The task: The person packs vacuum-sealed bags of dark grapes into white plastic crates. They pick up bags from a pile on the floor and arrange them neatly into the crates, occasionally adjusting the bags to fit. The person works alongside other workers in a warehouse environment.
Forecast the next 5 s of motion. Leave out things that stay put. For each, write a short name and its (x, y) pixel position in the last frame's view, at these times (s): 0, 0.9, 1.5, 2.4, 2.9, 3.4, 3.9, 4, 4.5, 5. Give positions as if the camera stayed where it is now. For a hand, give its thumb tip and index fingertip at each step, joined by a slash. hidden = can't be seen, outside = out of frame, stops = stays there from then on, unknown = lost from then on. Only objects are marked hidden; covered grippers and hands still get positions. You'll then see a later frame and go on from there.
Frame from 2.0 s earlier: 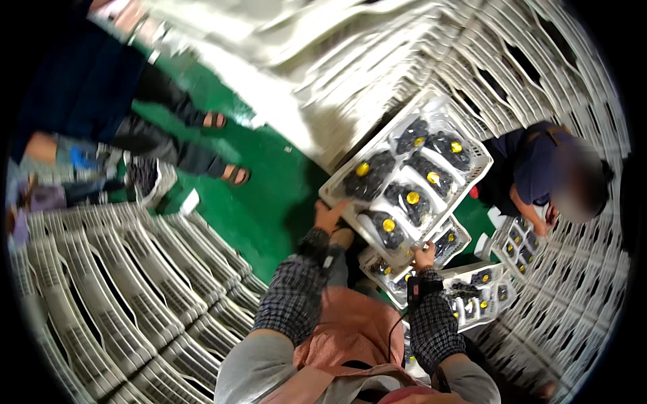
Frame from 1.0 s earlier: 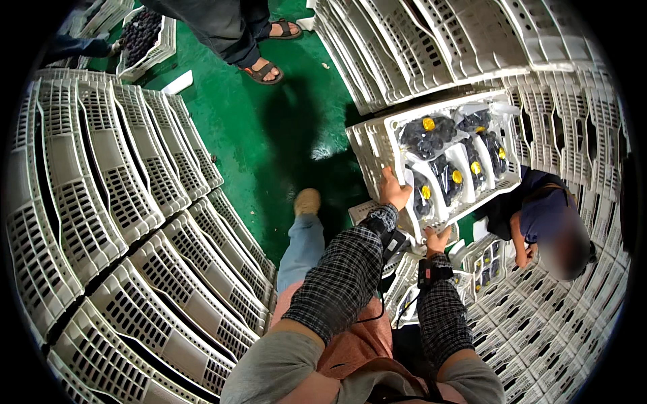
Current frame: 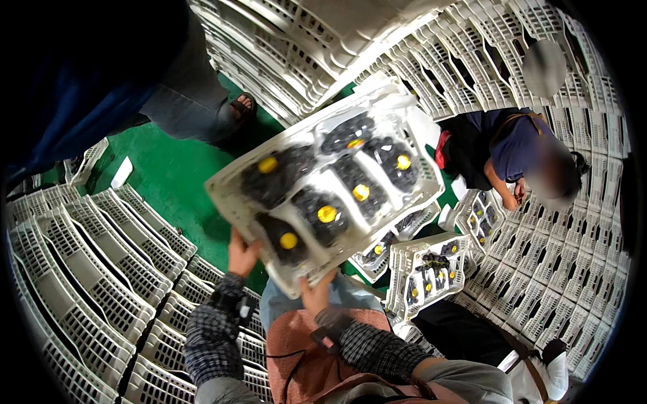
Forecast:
white crate of bagged grapes: (326, 187) (319, 186) (245, 225) (314, 240) (277, 229) (191, 124) (193, 118) stops
white crate of bagged grapes: (392, 240) (392, 240) (392, 240) (392, 240) (392, 240) (392, 240) (392, 240) (392, 240) (392, 240) (380, 214)
left hand: (257, 244)/(244, 222) (205, 248)/(198, 253) (202, 267)/(179, 254) (316, 243)/(299, 217) (279, 232)/(259, 219) (192, 143)/(177, 123) (232, 228)/(232, 192) (257, 253)/(264, 235) (365, 195)/(354, 184) (356, 200)/(352, 195)
right hand: (302, 279)/(336, 265) (385, 204)/(388, 195) (277, 297)/(295, 278) (401, 283)/(394, 273) (379, 340)/(371, 336) (387, 291)/(382, 276) (320, 325)/(321, 319) (326, 321)/(321, 316) (400, 283)/(388, 279) (409, 264)/(403, 261)

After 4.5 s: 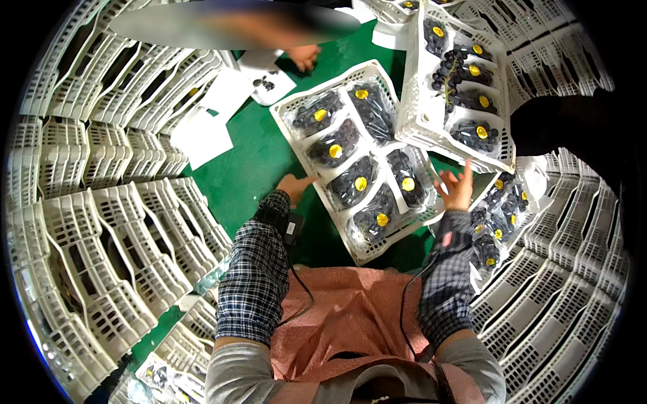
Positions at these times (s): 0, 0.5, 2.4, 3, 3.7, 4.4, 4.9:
white crate of bagged grapes: (356, 160) (359, 155) (261, 192) stops
white crate with bagged grapes and a loose bunch: (457, 89) (463, 92) (383, 134) (368, 115) stops
left hand: (314, 181)/(300, 186) (323, 186)/(318, 185) (343, 192)/(341, 182) (215, 292)/(213, 289) (245, 202)/(237, 191) (245, 187)/(238, 177) (239, 176)/(237, 167)
right hand: (465, 161)/(454, 168) (444, 121)/(439, 126) (379, 207)/(379, 206) (319, 200)/(328, 176) (307, 178)/(299, 166) (283, 157)/(280, 136) (283, 139)/(280, 122)

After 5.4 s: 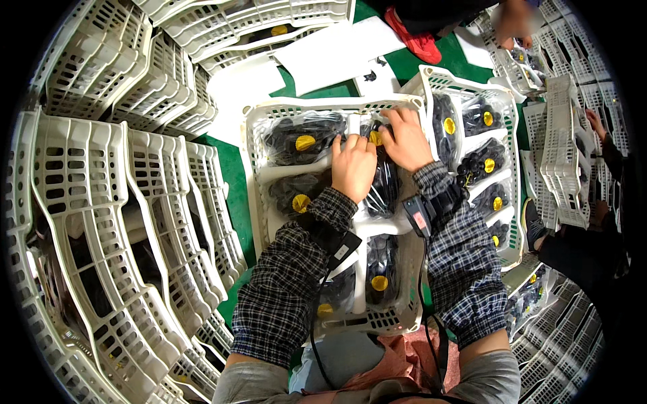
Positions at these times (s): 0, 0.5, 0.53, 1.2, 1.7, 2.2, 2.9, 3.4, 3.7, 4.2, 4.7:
bag of dark grapes with yellow sticker: (380, 170) (381, 172) (380, 174) (396, 183) (394, 181) (381, 168) stops
left hand: (365, 160)/(367, 149) (361, 155)/(355, 139) (359, 152)/(353, 137) (389, 166)/(381, 147) (389, 156)/(380, 140) (292, 140)/(289, 133) (291, 206)/(291, 188) (305, 189)/(307, 172) (314, 191)/(316, 174) (303, 269)/(301, 246) (339, 274)/(353, 263)
right hand: (384, 131)/(386, 122) (371, 126)/(389, 116) (374, 129)/(390, 119) (409, 189)/(423, 148) (409, 175)/(423, 145) (348, 148)/(340, 127) (330, 201)/(320, 180) (374, 223)/(363, 196) (389, 293)/(383, 262) (383, 283)/(377, 260) (388, 296)/(389, 296)

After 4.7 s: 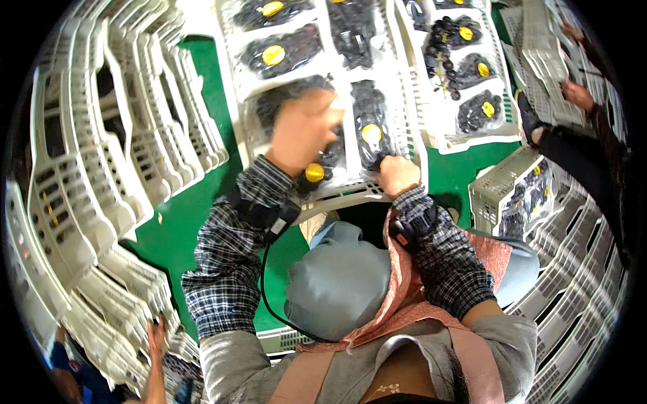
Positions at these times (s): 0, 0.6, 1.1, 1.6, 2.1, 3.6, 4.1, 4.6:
bag of dark grapes with yellow sticker: (371, 126) (383, 117) (394, 101) (404, 78) (424, 78) (418, 130) (500, 140) (571, 225)
left hand: (327, 130)/(341, 113) (369, 145)/(389, 104) (333, 60)/(347, 54) (375, 58)/(394, 53) (393, 65)/(415, 62) (413, 137)/(416, 93) (452, 96)/(453, 81) (226, 174)/(236, 133)
right hand: (388, 170)/(388, 171) (397, 136)/(405, 143) (397, 158)/(410, 76) (425, 92)/(442, 68) (424, 114)/(455, 64) (429, 131)/(423, 96) (480, 163)/(478, 107) (557, 241)/(572, 221)

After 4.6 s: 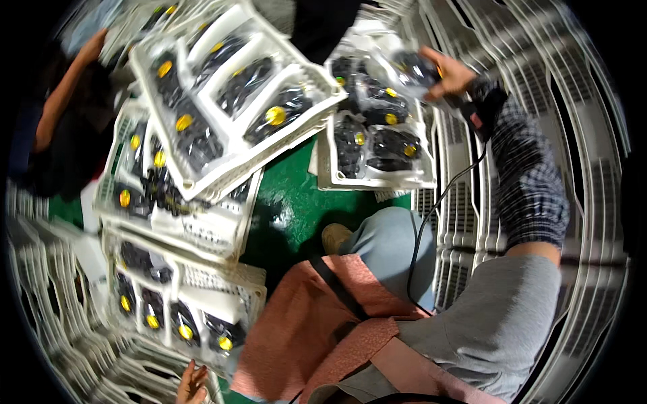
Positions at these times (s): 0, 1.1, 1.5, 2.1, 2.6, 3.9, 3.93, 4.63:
bag of dark grapes with yellow sticker: hidden (230, 317) (232, 320) (236, 319) (237, 322) (232, 324) (231, 324) (187, 341)
left hand: (197, 388)/(188, 364) (243, 334)/(224, 327) (247, 340)/(225, 329) (224, 337)/(220, 336) (227, 339)/(222, 337) (238, 338)/(224, 328) (238, 339)/(224, 329) (152, 350)/(124, 322)
right hand: (431, 98)/(415, 57) (306, 236)/(245, 224) (243, 307)/(226, 301) (221, 306)/(225, 285) (225, 308)/(231, 299) (216, 211)/(217, 207) (216, 211)/(218, 206) (220, 229)/(195, 213)

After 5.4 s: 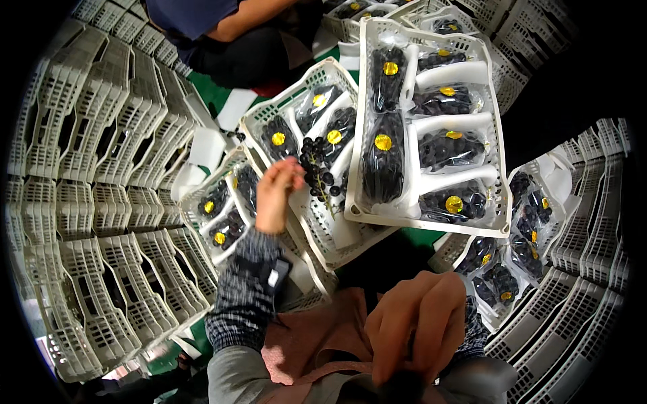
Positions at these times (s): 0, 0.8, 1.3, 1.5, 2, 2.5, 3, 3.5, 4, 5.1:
large bag of dark grapes with yellow sticker: hidden hidden (331, 101) (331, 101) (346, 106) (459, 220) (547, 373) outside outside outside
left hand: (298, 178)/(303, 168) (300, 170)/(308, 169) (291, 171)/(293, 167) (297, 176)/(292, 163) (283, 120)/(313, 106) (271, 217)/(307, 171) (349, 212)/(385, 170) (352, 224)/(391, 180) (328, 227)/(369, 178) (277, 246)/(291, 210)
right hand: (437, 377)/(425, 358) (418, 365)/(392, 331) (428, 378)/(399, 318) (436, 371)/(389, 320) (425, 170)/(453, 143) (416, 177)/(395, 141) (412, 272)/(456, 190) (424, 283)/(459, 219) (428, 270)/(452, 210) (370, 281)/(363, 231)

